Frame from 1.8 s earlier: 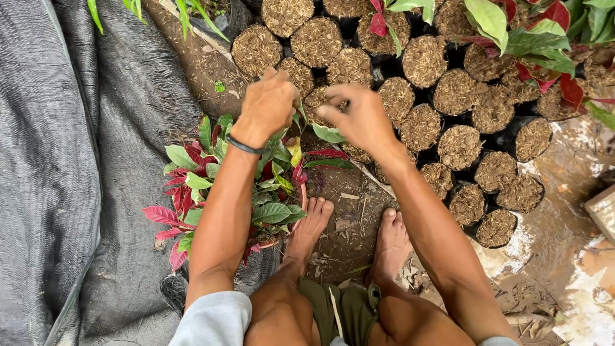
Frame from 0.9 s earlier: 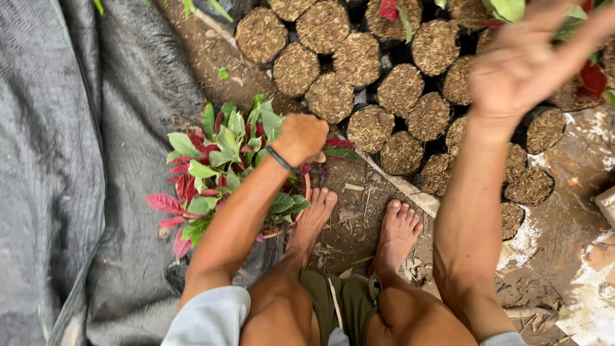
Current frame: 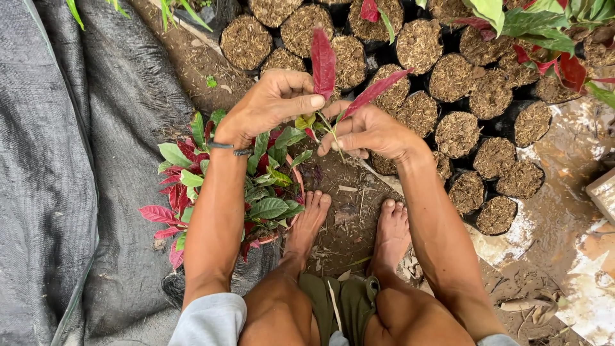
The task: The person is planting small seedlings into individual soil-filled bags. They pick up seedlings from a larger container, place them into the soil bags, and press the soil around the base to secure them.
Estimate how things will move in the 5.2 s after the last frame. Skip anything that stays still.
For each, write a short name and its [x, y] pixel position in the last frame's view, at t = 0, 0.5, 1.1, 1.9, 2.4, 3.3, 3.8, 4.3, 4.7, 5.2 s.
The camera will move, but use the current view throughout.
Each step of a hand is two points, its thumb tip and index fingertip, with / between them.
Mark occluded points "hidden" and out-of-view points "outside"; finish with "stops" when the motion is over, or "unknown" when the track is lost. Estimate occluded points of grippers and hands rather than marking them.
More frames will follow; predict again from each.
seedling with long green, red-backed leaves: [332, 106] [366, 114] [511, 129] [592, 44] [568, 40] [514, 3] [432, 19] [425, 30] [403, 30] [403, 30]
small yellow leaf: [305, 122] [316, 110] [332, 94] [319, 97] stops
left hand: [325, 101]/[325, 106] [356, 107]/[356, 97] [451, 105]/[453, 77] [411, 75]/[426, 19] [399, 52]/[433, 18] [395, 56]/[396, 63] [404, 64]/[404, 11] [388, 70]/[394, 30] [341, 116]/[340, 112] [267, 131]/[255, 114]
right hand: [337, 147]/[322, 121] [346, 121]/[346, 98] [427, 119]/[433, 98] [508, 66]/[535, 49] [505, 60]/[537, 43] [473, 34]/[513, 5] [444, 51]/outside [411, 62]/[433, 32] [418, 55]/[431, 25] [410, 63]/[400, 56]

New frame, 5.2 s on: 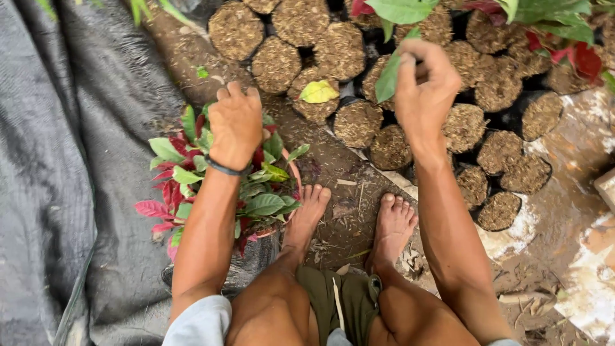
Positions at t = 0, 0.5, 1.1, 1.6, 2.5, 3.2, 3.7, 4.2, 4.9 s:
seedling with cream-edged, crimson-backed leaves: hidden [234, 137] [287, 97] [309, 76] [351, 60] [440, 19] outside outside outside
left hand: [261, 125]/[248, 108] [236, 130]/[238, 117] [259, 84]/[254, 71] [303, 103]/[298, 109] [284, 77]/[288, 65] [273, 49]/[278, 22] [267, 5]/outside [256, 1]/outside [257, 9]/[256, 15]
right hand: [412, 55]/[400, 47] [261, 151]/[248, 128] [316, 80]/[308, 77] [339, 84]/[334, 79] [364, 52]/[360, 55] [402, 32]/[400, 35] outside outside outside

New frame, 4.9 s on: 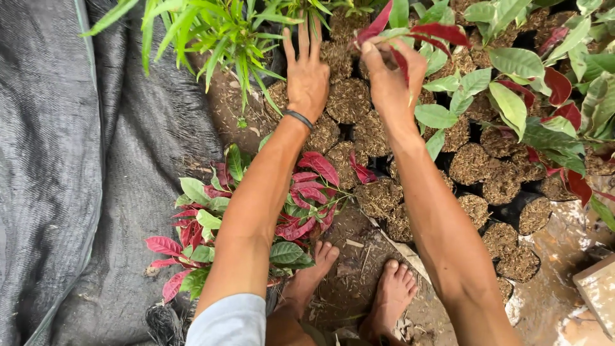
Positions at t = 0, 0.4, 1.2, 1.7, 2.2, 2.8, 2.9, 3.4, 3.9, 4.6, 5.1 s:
seedling with cream-edged, crimson-backed leaves: [396, 37] [381, 45] [317, 51] [325, 59] stops
rooted seedling with green and red leaves: [317, 183] [317, 183] [317, 183] [317, 183] [326, 170] [480, 129] [480, 129] [483, 128] [476, 123] [427, 90] [388, 68]
left hand: [305, 82]/[304, 87] [305, 84]/[302, 89] [283, 80]/[293, 40] [295, 65]/[316, 24] [313, 66]/[289, 58] [336, 109]/[354, 72] [332, 106]/[349, 74] [328, 113]/[335, 111] [326, 111]/[332, 114] [332, 100]/[333, 55] [344, 116]/[341, 90]
right hand: [367, 49]/[364, 51] [354, 52]/[348, 50] [325, 61]/[323, 78] [343, 153]/[338, 151] [360, 194]/[342, 191] [459, 151]/[460, 142] [459, 149]/[459, 143] [463, 136]/[475, 130] [456, 131]/[470, 125] [402, 91]/[410, 90] [373, 81]/[375, 79]

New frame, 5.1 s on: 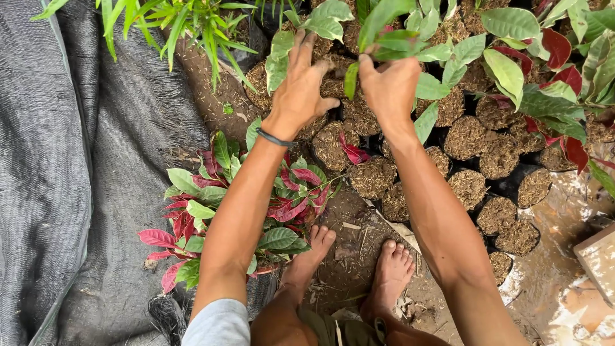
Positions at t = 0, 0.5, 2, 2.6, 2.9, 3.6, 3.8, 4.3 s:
rooted seedling with green and red leaves: [380, 43] [335, 54] [351, 69] [342, 66] stops
bushy pale variegated seedling: hidden hidden [313, 195] [497, 130] [466, 134] [419, 108] [410, 102] [294, 74]
left hand: [337, 98]/[331, 70] [313, 96]/[320, 53] [341, 87]/[341, 80] [255, 118]/[271, 74] [267, 105]/[282, 60] [266, 100]/[280, 64] [274, 111]/[266, 85] [260, 91]/[279, 53]
right hand: [364, 59]/[366, 56] [342, 70]/[334, 65] [337, 190]/[331, 192] [456, 139]/[450, 136] [436, 151]/[428, 153] [387, 123]/[384, 140] [373, 125]/[369, 131] [279, 91]/[278, 92]

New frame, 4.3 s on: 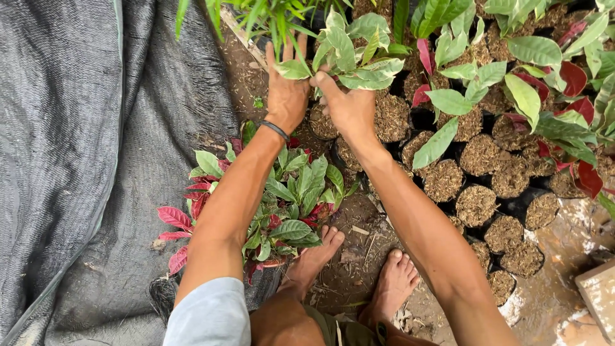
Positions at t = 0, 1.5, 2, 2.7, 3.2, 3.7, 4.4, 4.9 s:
bushy pale variegated seedling: [341, 60] [297, 58] [300, 67] stops
small sparse seedling: hidden hidden hidden [272, 169] [325, 130] [402, 116] [397, 88] [378, 76]
left hand: [292, 85]/[315, 53] [293, 97]/[288, 60] [287, 93]/[291, 56] [293, 94]/[272, 63] [270, 85]/[252, 88] [321, 141]/[334, 109] [311, 127]/[339, 96] [332, 145]/[341, 83]
right hand: [320, 78]/[316, 81] [298, 87]/[302, 87] [301, 89]/[311, 95] [263, 188]/[262, 188] [322, 174]/[319, 171] [392, 153]/[393, 138] [418, 83]/[413, 75] [407, 60]/[402, 57]

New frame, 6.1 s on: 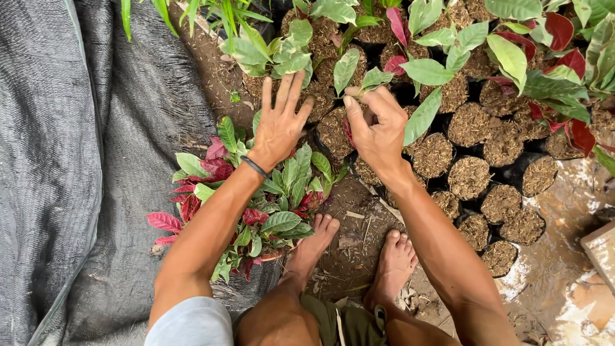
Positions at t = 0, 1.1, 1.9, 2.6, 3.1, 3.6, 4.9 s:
small sparse seedling: [354, 79] [330, 80] [318, 86] stops
seedling with long crimson leaves: hidden hidden hidden hidden [282, 175] [298, 152] [460, 106]
left hand: [297, 120]/[309, 101] [298, 109]/[302, 119] [312, 111]/[309, 94] [302, 105]/[307, 78] [281, 88]/[278, 76] [270, 83]/[263, 71] [417, 149]/[419, 138]
right hand: [352, 100]/[348, 92] [329, 100]/[327, 93] [322, 122]/[330, 97] [286, 177]/[297, 184] [279, 188]/[306, 201] [303, 168]/[310, 176] [454, 124]/[446, 110]

